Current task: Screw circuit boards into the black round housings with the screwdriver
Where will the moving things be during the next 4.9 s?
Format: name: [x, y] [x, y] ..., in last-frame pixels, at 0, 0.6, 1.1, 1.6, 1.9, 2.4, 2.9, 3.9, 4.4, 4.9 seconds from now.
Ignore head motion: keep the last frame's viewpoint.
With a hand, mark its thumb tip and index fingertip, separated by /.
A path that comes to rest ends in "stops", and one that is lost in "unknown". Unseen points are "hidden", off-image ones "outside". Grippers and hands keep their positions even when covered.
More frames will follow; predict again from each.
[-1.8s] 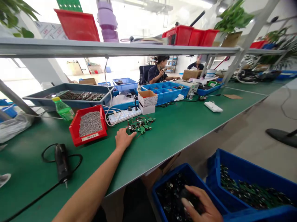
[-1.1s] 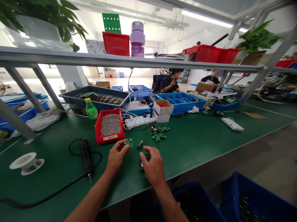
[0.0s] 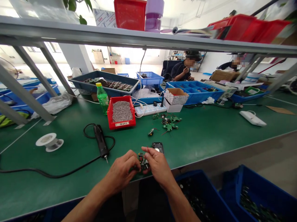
black round housing: [158, 149] [158, 149] [158, 149] [154, 151] [150, 153] [152, 153] [154, 154] [154, 153] [151, 156] [148, 152]
small green circuit board with wires: [143, 162] [140, 162] [143, 172] [136, 157] [144, 157] [148, 155] [151, 156] [152, 155] [147, 157] [143, 154]
left hand: [136, 167]/[139, 168] [132, 167]/[137, 168] [133, 175]/[138, 178] [133, 162]/[135, 158] [142, 162]/[144, 158] [146, 158]/[147, 156] [149, 160]/[150, 158] [151, 161]/[154, 157] [141, 164]/[147, 159] [131, 123]/[131, 119]
right hand: [144, 153]/[141, 147] [149, 161]/[144, 157] [156, 155]/[149, 162] [153, 157]/[156, 144] [151, 162]/[152, 143] [150, 162]/[155, 142] [151, 163]/[150, 147] [152, 163]/[155, 145] [149, 165]/[148, 150] [145, 161]/[142, 154]

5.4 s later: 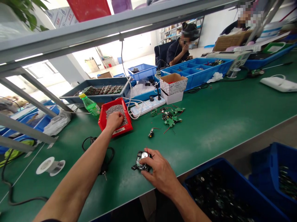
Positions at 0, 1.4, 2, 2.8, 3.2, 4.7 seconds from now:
left hand: [123, 117]/[123, 118] [123, 114]/[122, 115] [131, 156]/[131, 156] [134, 159]/[134, 158] [125, 125]/[124, 125] [118, 118]/[119, 118]
right hand: [145, 171]/[140, 164] [145, 171]/[138, 165] [141, 168]/[136, 160] [141, 168]/[137, 160] [142, 168]/[137, 155] [143, 169]/[137, 154]

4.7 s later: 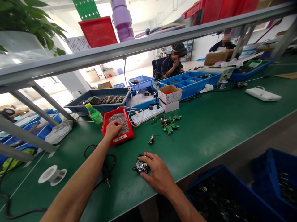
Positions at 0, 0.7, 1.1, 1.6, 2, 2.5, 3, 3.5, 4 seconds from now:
left hand: [121, 126]/[121, 126] [130, 144]/[129, 143] [138, 163]/[138, 164] [139, 164]/[139, 165] [133, 142]/[131, 143] [123, 126]/[123, 128] [123, 128]/[123, 129] [120, 126]/[118, 126] [121, 128]/[119, 127]

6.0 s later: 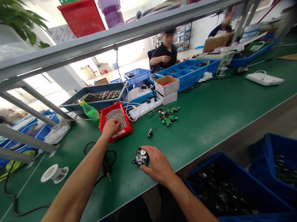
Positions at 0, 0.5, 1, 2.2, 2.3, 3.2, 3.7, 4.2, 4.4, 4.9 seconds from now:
left hand: [120, 123]/[120, 125] [121, 124]/[120, 126] [121, 124]/[121, 125] [138, 152]/[137, 151] [138, 153]/[138, 152] [141, 156]/[141, 157] [143, 155]/[140, 158] [143, 155]/[139, 157] [130, 147]/[129, 149] [105, 151]/[98, 149]

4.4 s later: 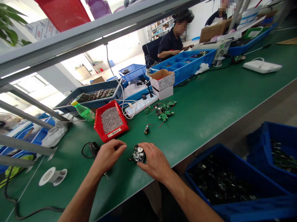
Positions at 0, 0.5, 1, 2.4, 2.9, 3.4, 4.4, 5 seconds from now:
black electric screwdriver: [97, 157] [97, 157] [96, 133] [101, 137] [103, 137] [105, 139] [112, 138] [107, 135]
left hand: [125, 146]/[124, 148] [101, 151]/[94, 150] [107, 137]/[110, 129] [91, 150]/[117, 135] [95, 151]/[120, 136] [101, 152]/[121, 138] [109, 149]/[126, 137] [99, 148]/[123, 134]

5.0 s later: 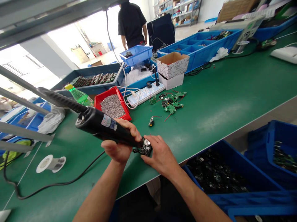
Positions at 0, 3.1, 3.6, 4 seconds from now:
small green circuit board with wires: [151, 121] [151, 121] [151, 121] [144, 131]
black electric screwdriver: [108, 128] hidden [109, 147] [109, 147]
right hand: [145, 155]/[143, 138] [260, 207]/[261, 203] unknown

